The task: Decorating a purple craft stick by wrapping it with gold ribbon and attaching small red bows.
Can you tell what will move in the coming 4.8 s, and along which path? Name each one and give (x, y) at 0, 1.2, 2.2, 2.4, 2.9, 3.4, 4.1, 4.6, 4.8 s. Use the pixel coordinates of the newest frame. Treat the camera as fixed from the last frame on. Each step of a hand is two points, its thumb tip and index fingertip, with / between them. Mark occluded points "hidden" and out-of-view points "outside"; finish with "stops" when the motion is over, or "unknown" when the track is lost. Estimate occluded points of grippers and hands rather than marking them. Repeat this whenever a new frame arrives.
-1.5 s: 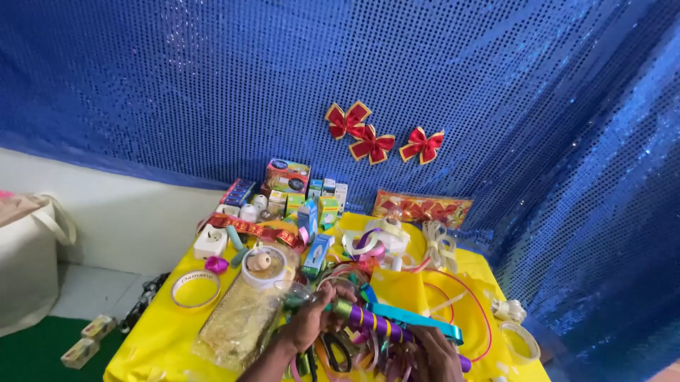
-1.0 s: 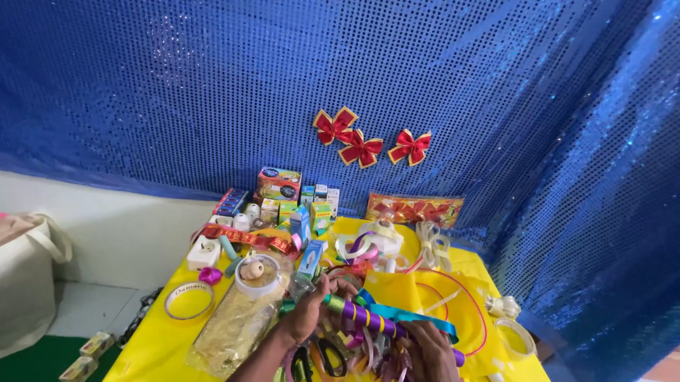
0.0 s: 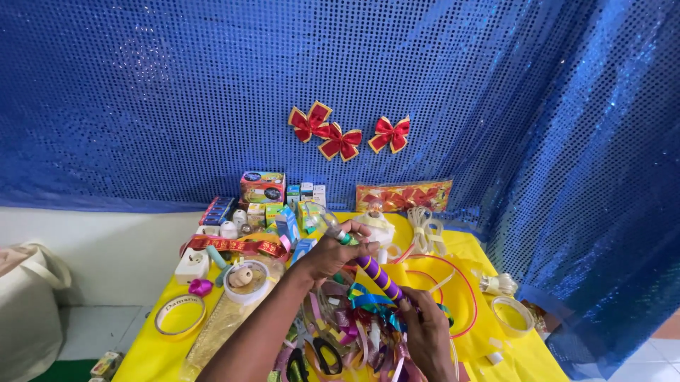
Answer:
purple stick with gold spiral and bulb tip: (378, 276) (379, 274) (355, 262) (341, 259) (318, 276) (299, 311) (313, 309) (324, 314) (324, 316)
teal satin ribbon: (370, 300) (370, 300) (401, 311) (410, 313) (395, 315) (376, 304) (413, 292) (402, 300) (415, 335)
left hand: (374, 247)/(368, 238) (346, 237)/(341, 205) (325, 228)/(309, 196) (302, 222)/(284, 193) (280, 239)/(265, 208) (253, 292)/(238, 260) (271, 285)/(257, 257) (278, 287)/(267, 261) (278, 290)/(268, 264)
right hand: (401, 302)/(399, 291) (403, 305)/(401, 294) (444, 303)/(428, 295) (439, 310)/(429, 303) (432, 326)/(429, 312) (393, 310)/(392, 294) (433, 275)/(428, 264) (404, 301)/(392, 277) (372, 324)/(349, 313)

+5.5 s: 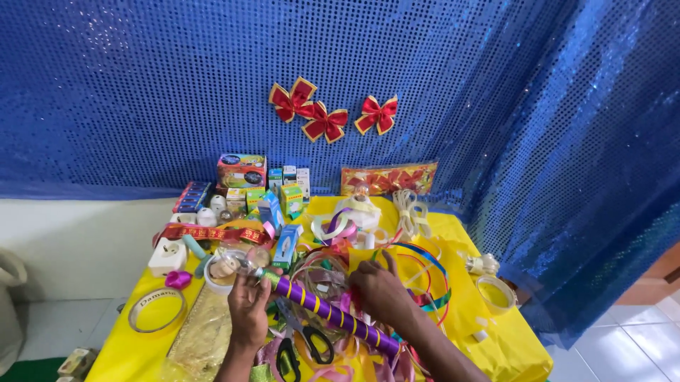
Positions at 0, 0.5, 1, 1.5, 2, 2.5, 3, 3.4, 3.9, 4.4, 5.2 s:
purple stick with gold spiral and bulb tip: (316, 305) (321, 300) (346, 289) (337, 286) (332, 293) (338, 298) (356, 292) (355, 294) (349, 293) (355, 299) (351, 294)
red tassel with green bead: (356, 294) (345, 264) (345, 241) (333, 231) (345, 228) (349, 230) (336, 225) (350, 205) (389, 218) (387, 253) (359, 258)
left hand: (266, 281)/(254, 251) (274, 269)/(269, 243) (315, 237)/(314, 224) (315, 246)/(317, 235) (301, 252)/(302, 237) (319, 248)/(315, 237) (348, 253)/(340, 246) (345, 255)/(337, 247) (335, 262)/(328, 256) (335, 266)/(326, 262) (327, 260)/(334, 248)
right hand: (357, 290)/(355, 293) (355, 261)/(350, 257) (348, 228)/(346, 229) (333, 224)/(333, 220) (350, 219)/(352, 217) (354, 219)/(359, 221) (339, 217)/(342, 215) (367, 197)/(365, 202) (391, 218)/(394, 216) (386, 245)/(384, 244) (362, 250)/(361, 247)

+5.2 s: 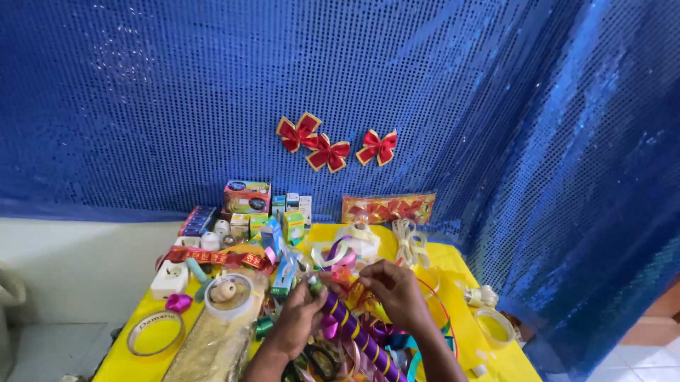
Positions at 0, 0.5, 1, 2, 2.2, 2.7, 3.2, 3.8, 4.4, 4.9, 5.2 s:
purple stick with gold spiral and bulb tip: (350, 326) (353, 328) (358, 336) (356, 337) (351, 329) (358, 334) (355, 336) (351, 337) (350, 337) (343, 346) (336, 347)
red tassel with green bead: (359, 289) (351, 287) (355, 305) (368, 298) (361, 297) (355, 301) (364, 294) (354, 300) (351, 297) (356, 302) (349, 313)
left hand: (327, 290)/(334, 278) (342, 288)/(336, 284) (341, 292)/(332, 286) (337, 289)/(327, 292) (339, 284)/(330, 289) (351, 291)/(343, 288) (335, 289)/(326, 287) (334, 284)/(325, 296) (332, 286)/(327, 290) (306, 320)/(310, 317) (304, 340)/(296, 336)
right hand: (362, 281)/(361, 278) (354, 290)/(347, 273) (372, 283)/(358, 283) (370, 285)/(368, 284) (365, 288)/(357, 276) (357, 292)/(353, 277) (369, 284)/(368, 268) (360, 296)/(357, 274) (361, 292)/(357, 284) (360, 292)/(356, 287) (353, 298)/(350, 292)

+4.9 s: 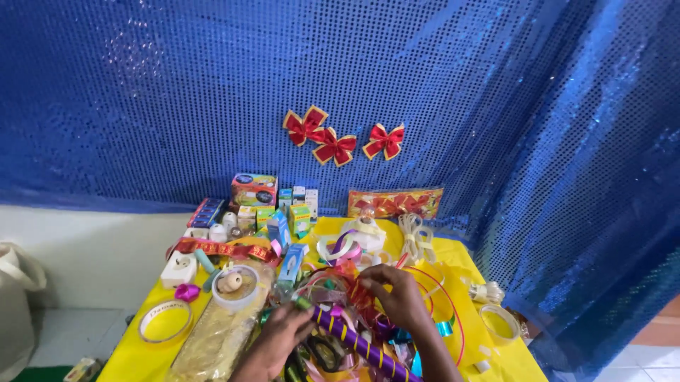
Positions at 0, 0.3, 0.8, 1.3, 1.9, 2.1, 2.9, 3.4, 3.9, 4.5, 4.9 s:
red tassel with green bead: (359, 293) (353, 303) (352, 310) (340, 294) (335, 289) (343, 291) (348, 290) (344, 286) (344, 288) (348, 293) (346, 304)
left hand: (310, 309)/(314, 306) (308, 328)/(300, 324) (355, 298)/(353, 283) (336, 286)/(340, 280) (329, 289)/(331, 279) (332, 291)/(330, 285) (344, 289)/(344, 282) (340, 287)/(341, 286) (338, 285)/(338, 285) (336, 286)/(333, 276) (334, 283)/(336, 277)
right hand: (364, 283)/(360, 278) (356, 289)/(353, 283) (350, 294)/(344, 281) (342, 300)/(342, 297) (348, 295)/(351, 294) (357, 288)/(359, 288) (354, 291)/(355, 278) (352, 289)/(357, 304) (350, 293)/(353, 292) (361, 284)/(361, 283) (358, 286)/(358, 283)

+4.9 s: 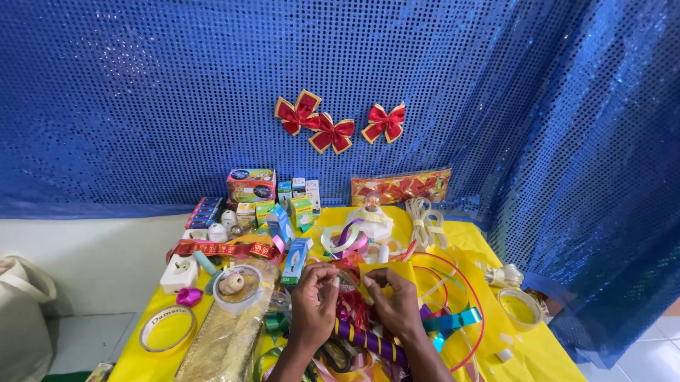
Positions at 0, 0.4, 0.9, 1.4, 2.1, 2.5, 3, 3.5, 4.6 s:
red tassel with green bead: (352, 301) (348, 291) (349, 279) (353, 280) (350, 278) (356, 288) (359, 284) (347, 306) (350, 304)
left hand: (337, 280)/(339, 274) (336, 279)/(338, 274) (341, 277)/(341, 274) (343, 280)/(346, 272) (351, 286)/(352, 281) (352, 292)/(350, 286) (342, 289)/(342, 285) (344, 292)/(344, 287) (345, 295)/(355, 289)
right hand: (363, 281)/(364, 278) (352, 281)/(351, 273) (351, 273)/(351, 266) (363, 282)/(360, 270) (358, 286)/(358, 276) (362, 292)/(356, 277) (380, 289)/(369, 276) (360, 304)/(347, 287) (364, 312)/(357, 314)

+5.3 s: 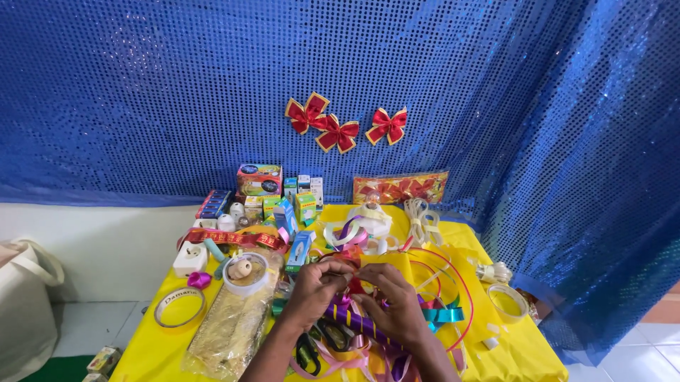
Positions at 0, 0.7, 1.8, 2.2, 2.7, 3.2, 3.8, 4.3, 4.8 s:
red tassel with green bead: (354, 284) (356, 283) (365, 290) (356, 283) (346, 289) (340, 283) (329, 285) (332, 295) (318, 298)
left hand: (354, 278)/(357, 273) (354, 278)/(352, 271) (358, 282)/(349, 280) (350, 279)/(350, 275) (346, 271)/(355, 273) (330, 267)/(338, 266) (320, 269)/(331, 269) (326, 276)/(335, 276) (314, 277)/(324, 277)
right hand: (352, 295)/(356, 275) (359, 295)/(365, 287) (386, 283)/(378, 285) (389, 281)/(383, 277) (355, 288)/(348, 282) (362, 293)/(357, 284) (371, 278)/(364, 273) (344, 304)/(341, 293) (351, 295)/(348, 298)

